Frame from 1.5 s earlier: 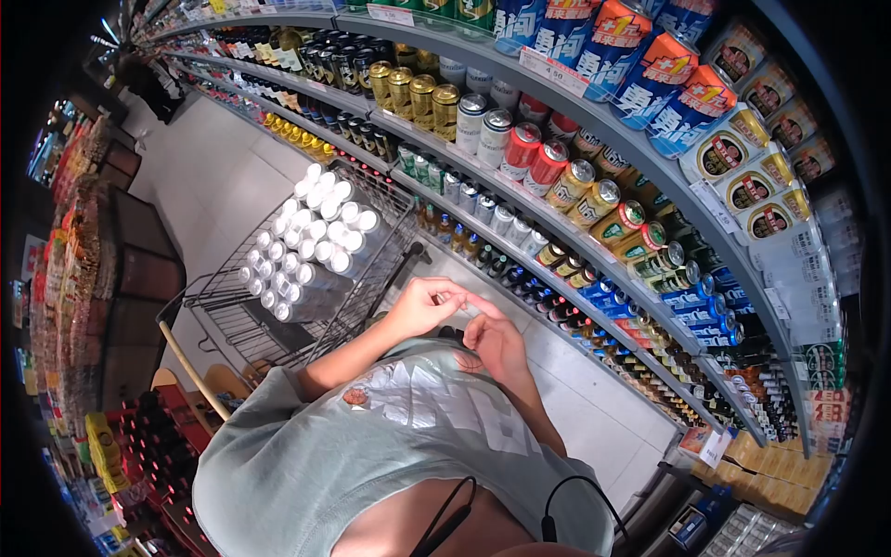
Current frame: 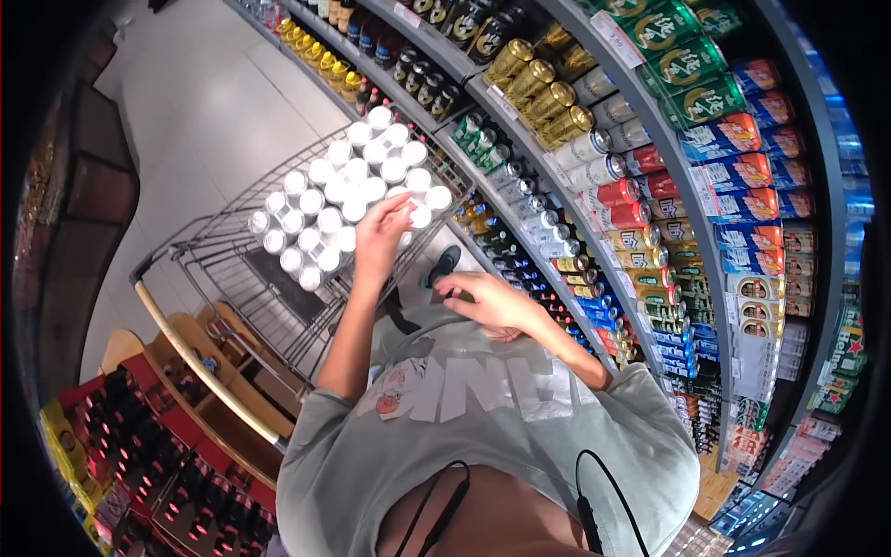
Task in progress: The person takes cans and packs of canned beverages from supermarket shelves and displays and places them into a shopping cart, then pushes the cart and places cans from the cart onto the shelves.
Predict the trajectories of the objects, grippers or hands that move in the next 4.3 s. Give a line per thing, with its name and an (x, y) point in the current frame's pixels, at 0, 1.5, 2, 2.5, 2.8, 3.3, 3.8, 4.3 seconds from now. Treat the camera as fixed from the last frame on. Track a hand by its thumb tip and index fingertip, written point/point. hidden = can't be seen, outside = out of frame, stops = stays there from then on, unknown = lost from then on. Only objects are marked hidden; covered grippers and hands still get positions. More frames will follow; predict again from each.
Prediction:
left hand: (404, 210)/(406, 193) (307, 219)/(291, 195) (317, 211)/(302, 187) (319, 204)/(306, 180) (320, 201)/(309, 177) (316, 197)/(304, 175) (309, 199)/(295, 177) (304, 202)/(286, 180)
right hand: (451, 304)/(442, 288) (510, 64)/(520, 32) (510, 61)/(517, 34) (517, 53)/(526, 30) (519, 52)/(527, 30) (515, 53)/(523, 30) (511, 52)/(520, 30) (502, 50)/(512, 26)

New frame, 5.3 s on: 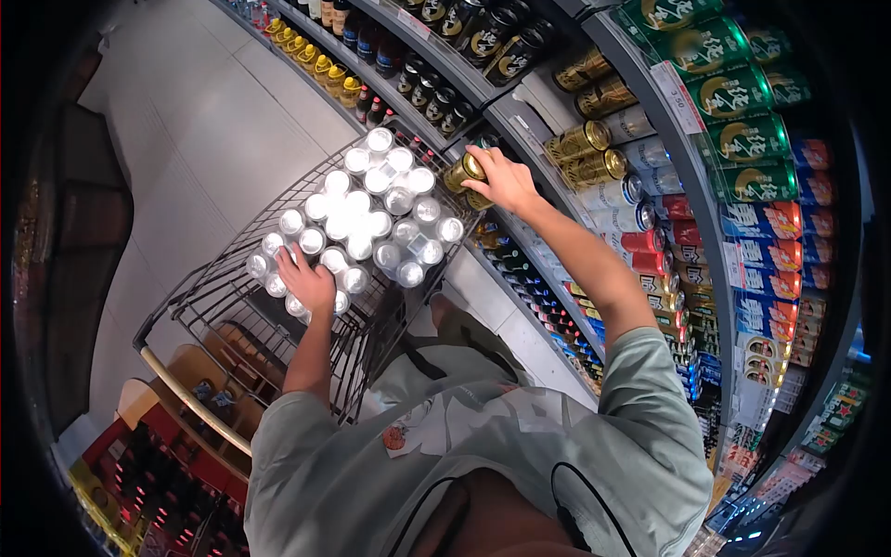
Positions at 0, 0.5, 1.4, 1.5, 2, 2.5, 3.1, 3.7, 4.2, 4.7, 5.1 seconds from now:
pair of gold beer cans: (471, 180) (444, 196) (445, 202) (445, 205) (445, 205) (445, 205) (445, 205) hidden hidden hidden hidden
pair of gold beer cans: (586, 156) (586, 156) (586, 156) (586, 156) (579, 157) (576, 153) (462, 191) (453, 201) (453, 202) (462, 192) (462, 192)
left hand: (314, 267)/(294, 243) (319, 256)/(303, 227) (317, 258)/(300, 231) (317, 259)/(300, 232) (313, 263)/(294, 239) (311, 266)/(291, 243) (310, 266)/(290, 243) (309, 264)/(290, 241) (309, 263)/(290, 239) stops
right hand: (466, 183)/(470, 149) (450, 201)/(436, 175) (450, 198)/(452, 182) (472, 192)/(468, 178) (578, 151)/(596, 111) (570, 151)/(587, 113) (455, 192)/(463, 157) (439, 206)/(438, 175) (445, 189)/(453, 170) (505, 229)/(504, 225) (536, 373)/(528, 376)

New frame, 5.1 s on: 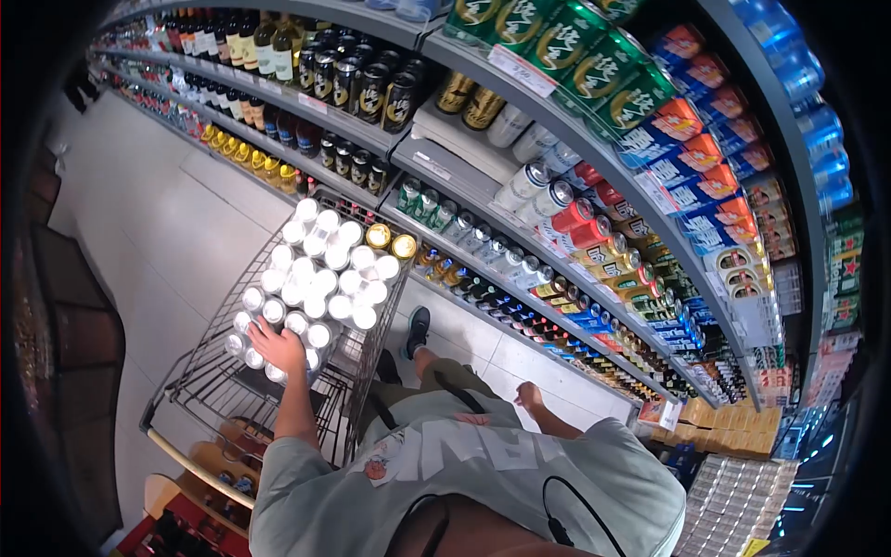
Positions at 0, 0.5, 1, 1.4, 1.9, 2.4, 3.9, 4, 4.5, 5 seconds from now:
left hand: (279, 332)/(258, 317) (330, 370)/(311, 354) (388, 399)/(378, 398) (377, 393)/(373, 394) (395, 399)/(386, 399) (412, 408)/(400, 406) (418, 408)/(405, 410) (412, 409)/(400, 411) (396, 416)/(389, 413) (364, 397)/(371, 398)
right hand: (521, 383)/(514, 388) (530, 381)/(523, 381) (558, 424)/(552, 426) (563, 436)/(556, 438) (552, 429)/(549, 426) (542, 423)/(542, 418) (539, 425)/(539, 419) (540, 428)/(539, 424) (562, 336)/(558, 334) (537, 211)/(544, 174)

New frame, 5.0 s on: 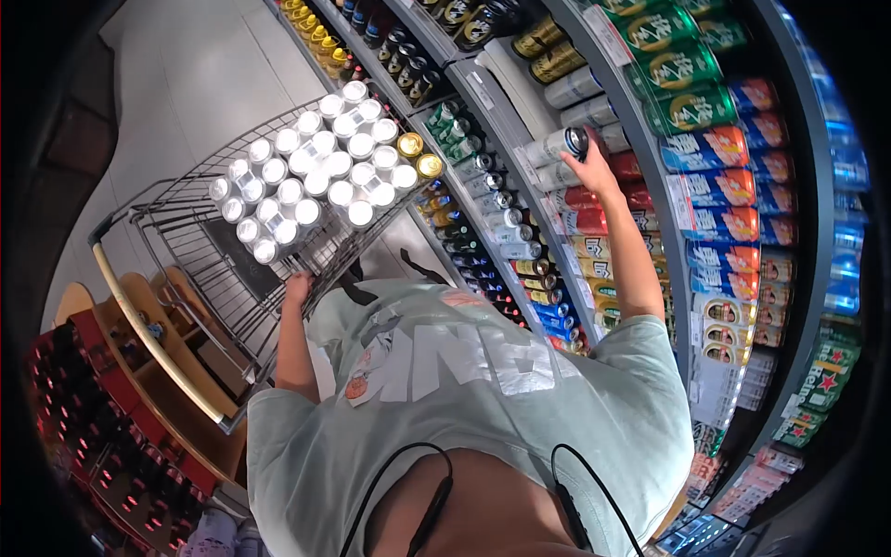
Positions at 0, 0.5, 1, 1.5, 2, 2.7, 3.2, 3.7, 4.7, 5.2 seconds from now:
pair of silver beer cans: (557, 159) (555, 161) (561, 170) (575, 170) (426, 257) (295, 292) (305, 285) (304, 283) (306, 266) (306, 266)
left hand: (308, 270)/(313, 274) (309, 273)/(310, 275) (498, 391)/(505, 378) outside outside (193, 455)/(172, 457) (196, 400)/(197, 403) (197, 400)/(200, 403) outside/(346, 537) outside
right hand: (565, 152)/(586, 126) (557, 148)/(577, 124) (571, 163)/(588, 142) (590, 175)/(607, 144) (431, 311)/(418, 259) (299, 320)/(272, 307) (306, 293)/(284, 294) (307, 287)/(281, 284) (373, 304)/(360, 294) (528, 355)/(525, 346)

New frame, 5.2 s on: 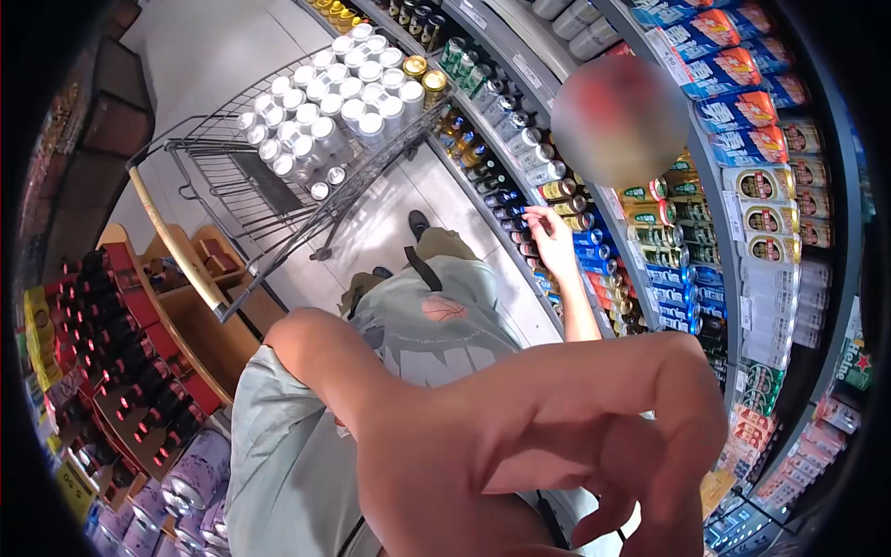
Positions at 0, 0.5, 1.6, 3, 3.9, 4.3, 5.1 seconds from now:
red beer can: (583, 99) (582, 97) (575, 90) (365, 172) (370, 179) (357, 172) (353, 162)
left hand: outside/(714, 501) (786, 292)/(807, 212) (544, 91)/(539, 78) (170, 234)/(157, 242) (168, 243)/(162, 244) (167, 239)/(161, 242) (171, 213)/(159, 213)
right hand: (531, 218)/(527, 210) (599, 98)/(597, 90) (591, 82)/(592, 53) (341, 168)/(331, 153) (342, 165)/(345, 165) (329, 165)/(338, 149) (583, 74)/(587, 66)

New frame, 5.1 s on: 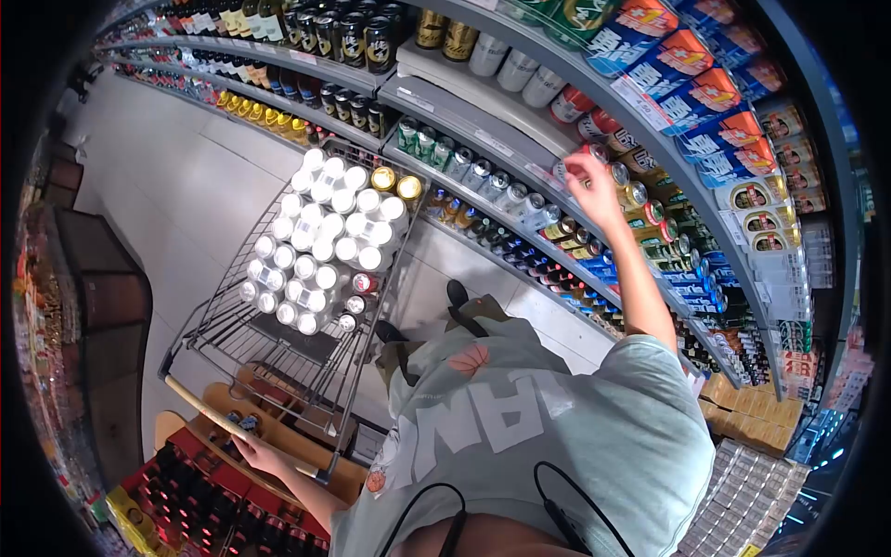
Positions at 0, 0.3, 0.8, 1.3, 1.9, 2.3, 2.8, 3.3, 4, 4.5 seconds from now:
red beer can: (578, 167) (580, 167) (539, 204) (342, 348) (339, 322) (335, 323) (337, 322) (333, 322) stops
left hand: (245, 434)/(231, 434) (245, 436)/(233, 437) (252, 450)/(242, 450) (251, 464)/(241, 461) (257, 458)/(244, 455) stops
right hand: (567, 178)/(567, 164) (589, 175)/(588, 142) (552, 214)/(537, 178) (349, 356)/(330, 332) (344, 331)/(332, 312) (339, 329)/(329, 313) (342, 328)/(330, 310) (336, 331)/(327, 313) (342, 328)/(329, 310) (333, 325)/(320, 303)

